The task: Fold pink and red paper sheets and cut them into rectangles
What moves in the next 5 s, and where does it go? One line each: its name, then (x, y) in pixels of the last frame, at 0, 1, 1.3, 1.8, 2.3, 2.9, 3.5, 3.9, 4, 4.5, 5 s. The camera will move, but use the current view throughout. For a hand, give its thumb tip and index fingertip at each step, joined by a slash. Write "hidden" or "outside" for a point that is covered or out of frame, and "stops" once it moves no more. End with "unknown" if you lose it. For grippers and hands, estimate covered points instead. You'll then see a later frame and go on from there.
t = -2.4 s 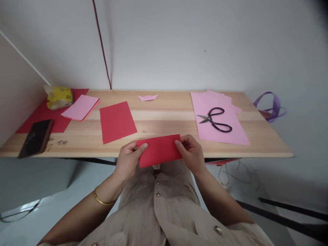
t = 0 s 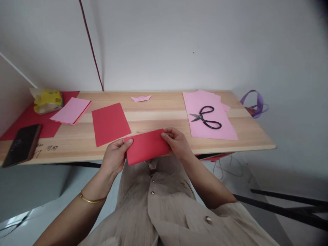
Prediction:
red paper sheet: (147, 146) (149, 146) (148, 146) (148, 144) (152, 130) stops
left hand: (134, 140)/(134, 141) (136, 141)/(132, 145) (134, 141)/(129, 146) (134, 136)/(129, 142) (142, 123)/(136, 128) (141, 122)/(138, 123) (143, 124)/(147, 125) (150, 137)/(147, 125) (149, 138)/(150, 125) (145, 137)/(153, 133) (149, 141)/(161, 139)
right hand: (162, 134)/(162, 133) (164, 134)/(166, 131) (163, 134)/(165, 132) (164, 133)/(165, 129) (167, 124)/(165, 120) (167, 124)/(164, 118) (165, 124)/(162, 125) (162, 134)/(161, 126) (163, 136)/(161, 125) (167, 137)/(161, 124) (167, 137)/(160, 124)

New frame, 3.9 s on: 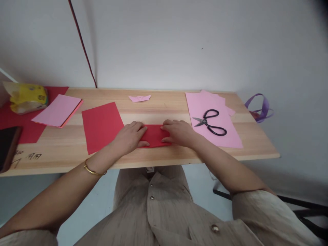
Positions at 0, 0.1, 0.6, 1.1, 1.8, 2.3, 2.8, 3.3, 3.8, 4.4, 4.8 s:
red paper sheet: (154, 135) (155, 136) (154, 136) (154, 135) (153, 136) (152, 136) (153, 136) (153, 144) stops
black scissors: (207, 122) (207, 122) (207, 122) (207, 122) (207, 122) (207, 122) (207, 122) (207, 122) (208, 122) (204, 125) (201, 127)
left hand: (149, 143)/(147, 130) (148, 144)/(149, 129) (144, 144)/(152, 138) (149, 149)/(161, 146) (129, 157)/(143, 151) (129, 154)/(141, 149) (131, 154)/(141, 147) (136, 152)/(137, 150) (150, 138)/(153, 132) (150, 139)/(150, 133) (150, 139)/(148, 133)
right hand: (162, 140)/(162, 131) (164, 142)/(161, 130) (168, 144)/(161, 129) (168, 144)/(161, 129) (169, 134)/(162, 129) (161, 156)/(157, 148) (175, 156)/(171, 148) (188, 147)/(184, 144) (203, 125)/(207, 126) unknown

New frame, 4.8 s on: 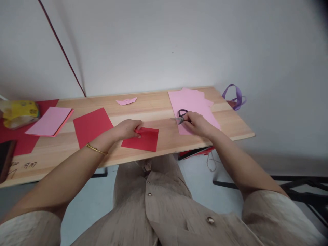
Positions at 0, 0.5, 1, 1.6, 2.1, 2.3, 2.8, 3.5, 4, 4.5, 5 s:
black scissors: (183, 120) (168, 134) (165, 138) (164, 142) (163, 145) (164, 146) (159, 148) (172, 143) (173, 143) (168, 144) (158, 146)
left hand: (139, 136)/(136, 131) (141, 134)/(137, 130) (143, 133)/(150, 128) (145, 139)/(151, 134) (145, 140)/(151, 134) stops
right hand: (186, 122)/(185, 122) (170, 136)/(170, 135) (168, 142)/(167, 142) (167, 146)/(161, 143) (166, 149)/(162, 147) (166, 150)/(163, 150) (164, 154)/(160, 153) (175, 149)/(172, 147) (176, 148)/(173, 147) (171, 149)/(167, 148) (159, 151)/(158, 151)

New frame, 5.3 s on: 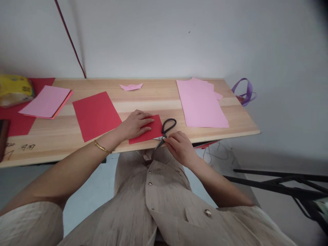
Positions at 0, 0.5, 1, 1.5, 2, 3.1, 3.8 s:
red paper sheet: (145, 129) (145, 130) (144, 130) (145, 129) (144, 130) (144, 130) (151, 142)
black scissors: (165, 137) (161, 137) (156, 138) (155, 140) (149, 139) (170, 127) (189, 114)
left hand: (151, 128)/(155, 121) (151, 128)/(155, 121) (150, 127)/(154, 121) (150, 125)/(155, 121) (147, 123)/(155, 120) (150, 126)/(154, 118) (153, 141)/(152, 129)
right hand: (167, 142)/(163, 142) (164, 143)/(160, 143) (159, 144)/(155, 143) (156, 146)/(153, 144) (151, 146)/(149, 145) (172, 133)/(169, 131) (163, 151)/(157, 145)

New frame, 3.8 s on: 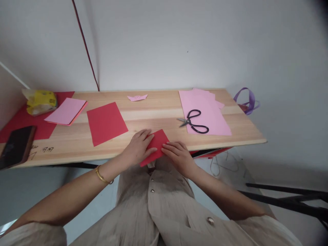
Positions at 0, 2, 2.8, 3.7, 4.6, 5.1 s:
red paper sheet: (152, 147) hidden (66, 112) stops
red paper sheet: (106, 123) (106, 123) (148, 150) (147, 147) (150, 150) (148, 149)
right hand: (165, 158)/(160, 151) (164, 141)/(160, 138) (168, 161)/(153, 154) (166, 148)/(166, 151) (165, 149)/(170, 154) (164, 147)/(167, 148)

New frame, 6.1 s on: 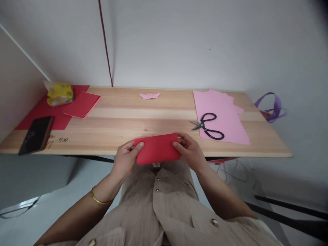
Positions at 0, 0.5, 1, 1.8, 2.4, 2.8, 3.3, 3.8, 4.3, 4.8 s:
red paper sheet: (157, 149) (158, 150) (159, 151) (159, 147) (158, 147) (158, 147) (158, 130) (157, 125) stops
left hand: (145, 143)/(145, 142) (144, 143)/(143, 144) (143, 144)/(141, 148) (143, 140)/(142, 143) (144, 140)/(140, 142) (144, 139)/(138, 143) (145, 120)/(141, 126) (145, 118)/(142, 121) (152, 121)/(157, 121) (150, 130)/(156, 125)
right hand: (174, 142)/(173, 136) (176, 140)/(174, 144) (175, 141)/(175, 146) (176, 137)/(176, 142) (176, 137)/(176, 143) (176, 136)/(175, 142) (174, 124)/(178, 128) (170, 120)/(171, 120) (166, 122)/(158, 119) (163, 133)/(160, 119)

